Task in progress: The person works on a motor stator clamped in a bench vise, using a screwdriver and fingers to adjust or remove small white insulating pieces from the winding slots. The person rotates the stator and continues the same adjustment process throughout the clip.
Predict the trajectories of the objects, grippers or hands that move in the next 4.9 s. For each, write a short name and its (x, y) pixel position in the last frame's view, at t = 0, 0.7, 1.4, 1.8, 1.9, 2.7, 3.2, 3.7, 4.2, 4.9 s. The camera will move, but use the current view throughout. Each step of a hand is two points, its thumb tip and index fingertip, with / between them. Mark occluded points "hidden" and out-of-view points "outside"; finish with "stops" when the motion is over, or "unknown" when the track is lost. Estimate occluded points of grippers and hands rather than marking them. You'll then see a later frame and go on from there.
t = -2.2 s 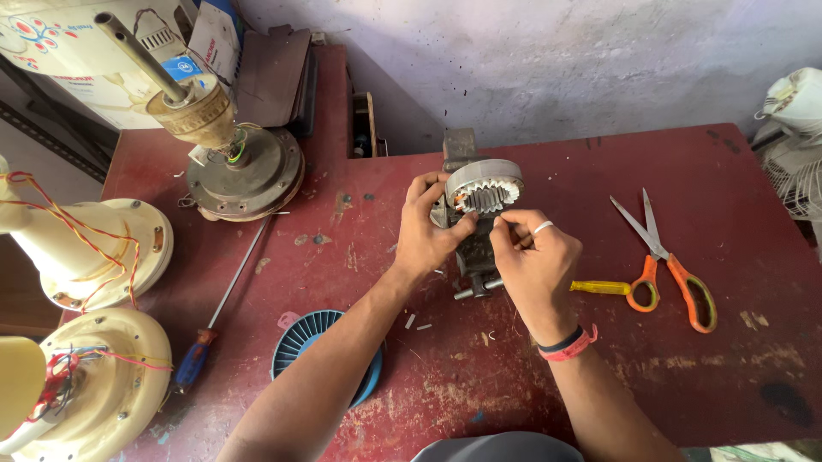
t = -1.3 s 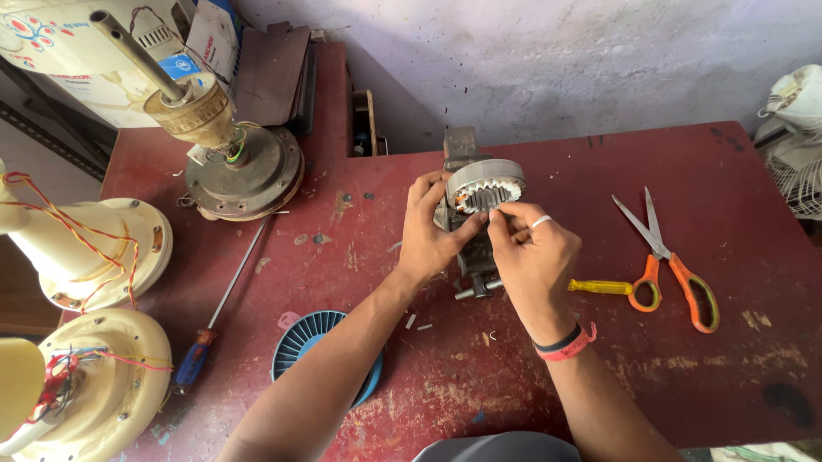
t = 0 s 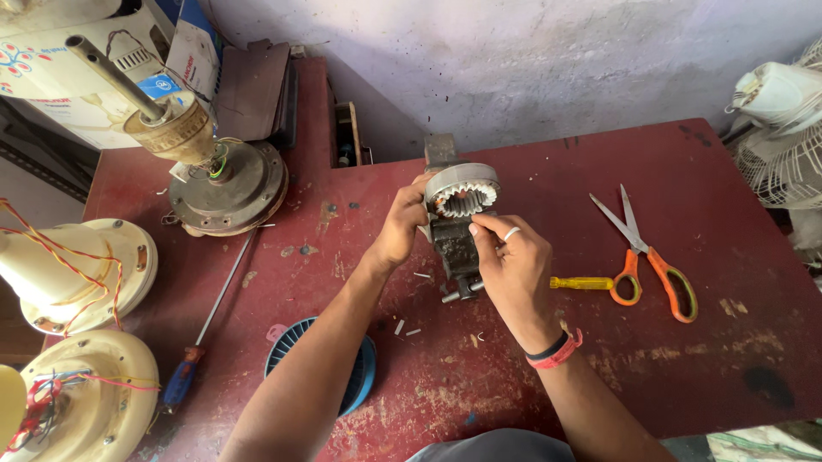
thin copper wire: (470, 218) (469, 216) (473, 218) (481, 228) (480, 227) (482, 237) (480, 233) (479, 234) (485, 243) (489, 296)
left hand: (425, 217)/(457, 187) (463, 227)/(456, 182) (455, 228)/(451, 191) stops
right hand: (476, 224)/(475, 214) (473, 214)/(477, 209) (472, 220)/(480, 215) (488, 235)/(489, 230) (489, 237)/(491, 232) (490, 251)/(491, 244) (488, 248)/(490, 240) (484, 242)/(486, 234) (497, 264)/(498, 257) (504, 368)/(505, 359)

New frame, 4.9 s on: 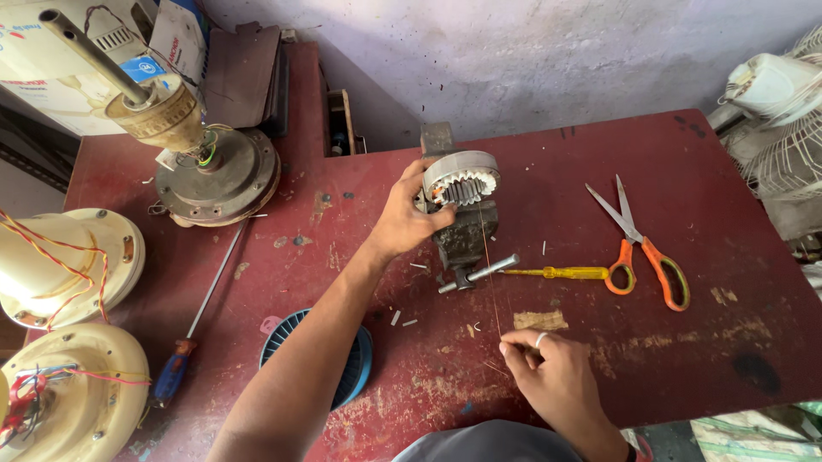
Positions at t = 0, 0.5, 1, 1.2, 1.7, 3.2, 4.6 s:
thin copper wire: (491, 276) (488, 284) (489, 287) (482, 270) (467, 229) (488, 253) (471, 198)
left hand: (452, 210)/(455, 175) (453, 215)/(455, 179) (459, 213)/(454, 174) (459, 212)/(451, 173) (458, 212)/(456, 178) (472, 221)/(457, 169) (457, 217)/(455, 170)
right hand: (505, 347)/(506, 338) (502, 365)/(505, 358) (505, 345)/(513, 339) (499, 287)/(513, 272) (463, 237)/(475, 242) (492, 266)/(495, 268) (477, 199)/(481, 197)

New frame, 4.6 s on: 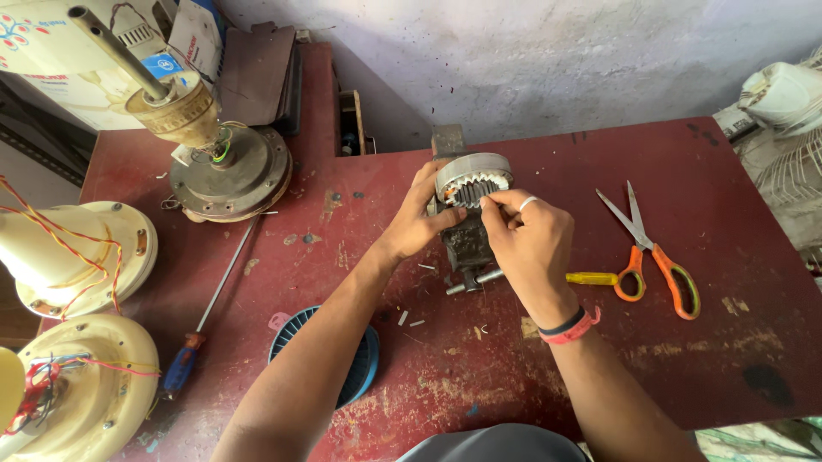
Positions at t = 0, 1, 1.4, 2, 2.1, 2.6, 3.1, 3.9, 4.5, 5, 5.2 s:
thin copper wire: (480, 198) (489, 206) (475, 200) (477, 196) (478, 197) (474, 196) (489, 213) (490, 209) (486, 204) (489, 211) (491, 212)
right hand: (487, 198)/(491, 196) (492, 212)/(498, 207) (479, 202)/(483, 194) (482, 200)/(484, 192) (482, 203)/(487, 192) (480, 202)/(482, 191) (494, 224)/(500, 212) (494, 214)/(500, 211) (490, 206)/(496, 210) (493, 214)/(500, 224) (495, 217)/(501, 227)

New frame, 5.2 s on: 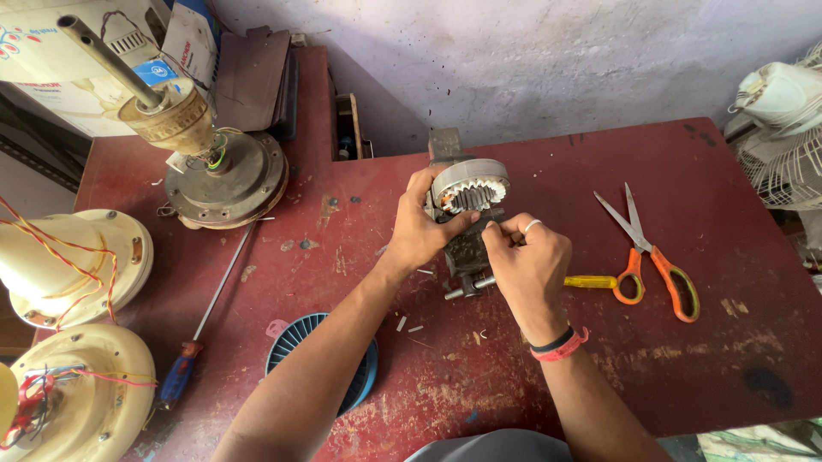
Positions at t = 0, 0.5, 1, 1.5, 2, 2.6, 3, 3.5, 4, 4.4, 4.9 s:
thin copper wire: (489, 217) (482, 215) (487, 217) (495, 225) (494, 226) (497, 227) (500, 237) (499, 250) (498, 291) (492, 311) (490, 321)
left hand: (477, 217)/(457, 174) (477, 216)/(459, 170) (476, 217)/(458, 175) (474, 218)/(459, 176) (465, 221)/(460, 179) (473, 218)/(468, 186) (471, 218)/(466, 180) (472, 218)/(463, 178) stops
right hand: (493, 222)/(499, 233) (486, 220)/(490, 228) (491, 225)/(495, 232) (503, 240)/(508, 248) (498, 239)/(503, 247) (506, 243)/(510, 253) (507, 255)/(513, 266) (507, 280)/(510, 289) (505, 354)/(510, 362) (499, 411)/(503, 410) outside

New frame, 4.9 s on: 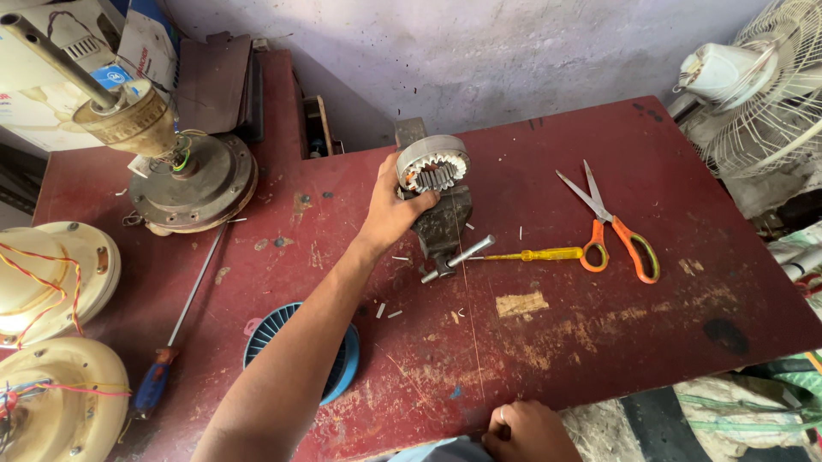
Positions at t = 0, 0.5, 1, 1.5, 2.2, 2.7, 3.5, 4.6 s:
thin copper wire: (469, 302) (455, 313) (436, 329) (436, 318) (430, 325) (437, 316) (467, 246) (485, 243)
left hand: (434, 198)/(422, 156) (427, 199)/(424, 157) (440, 196)/(434, 172) (423, 192)/(422, 158) stops
right hand: (489, 441)/(498, 444) (533, 438)/(530, 437) (471, 171)/(473, 115) (453, 192)/(442, 148) (447, 194)/(439, 151) (468, 202)/(455, 158) (474, 238)/(465, 230) (503, 171)/(501, 142)

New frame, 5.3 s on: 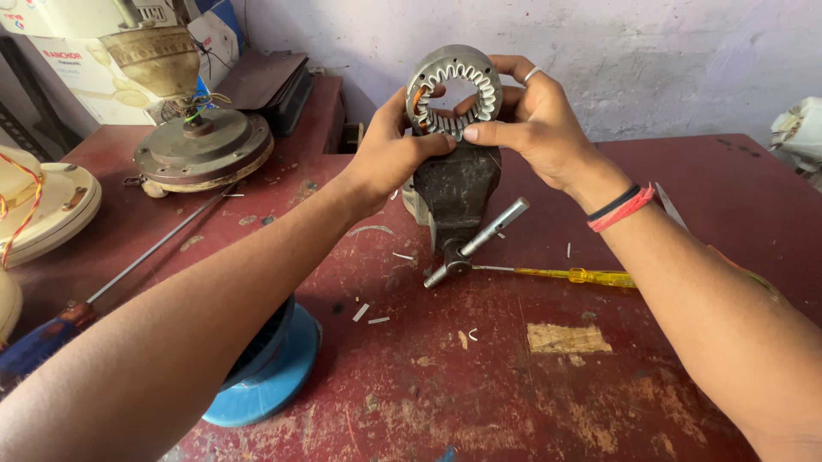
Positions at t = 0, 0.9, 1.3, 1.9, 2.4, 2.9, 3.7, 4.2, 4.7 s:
thin copper wire: (460, 136) (463, 134) (463, 132) hidden hidden (443, 272) (445, 249) hidden hidden
left hand: (450, 144)/(442, 93) (459, 139)/(444, 97) (460, 137)/(445, 92) (459, 139)/(447, 95) (457, 139)/(445, 93) (458, 140)/(445, 98) (466, 137)/(446, 96) (460, 148)/(446, 94) (429, 99)/(446, 94)
right hand: (472, 134)/(477, 68) (473, 137)/(478, 83) (473, 138)/(479, 89) (494, 130)/(496, 84) (515, 184)/(488, 169) (492, 203)/(484, 188) (456, 372)/(453, 371) (525, 146)/(495, 131) (534, 96)/(559, 94)

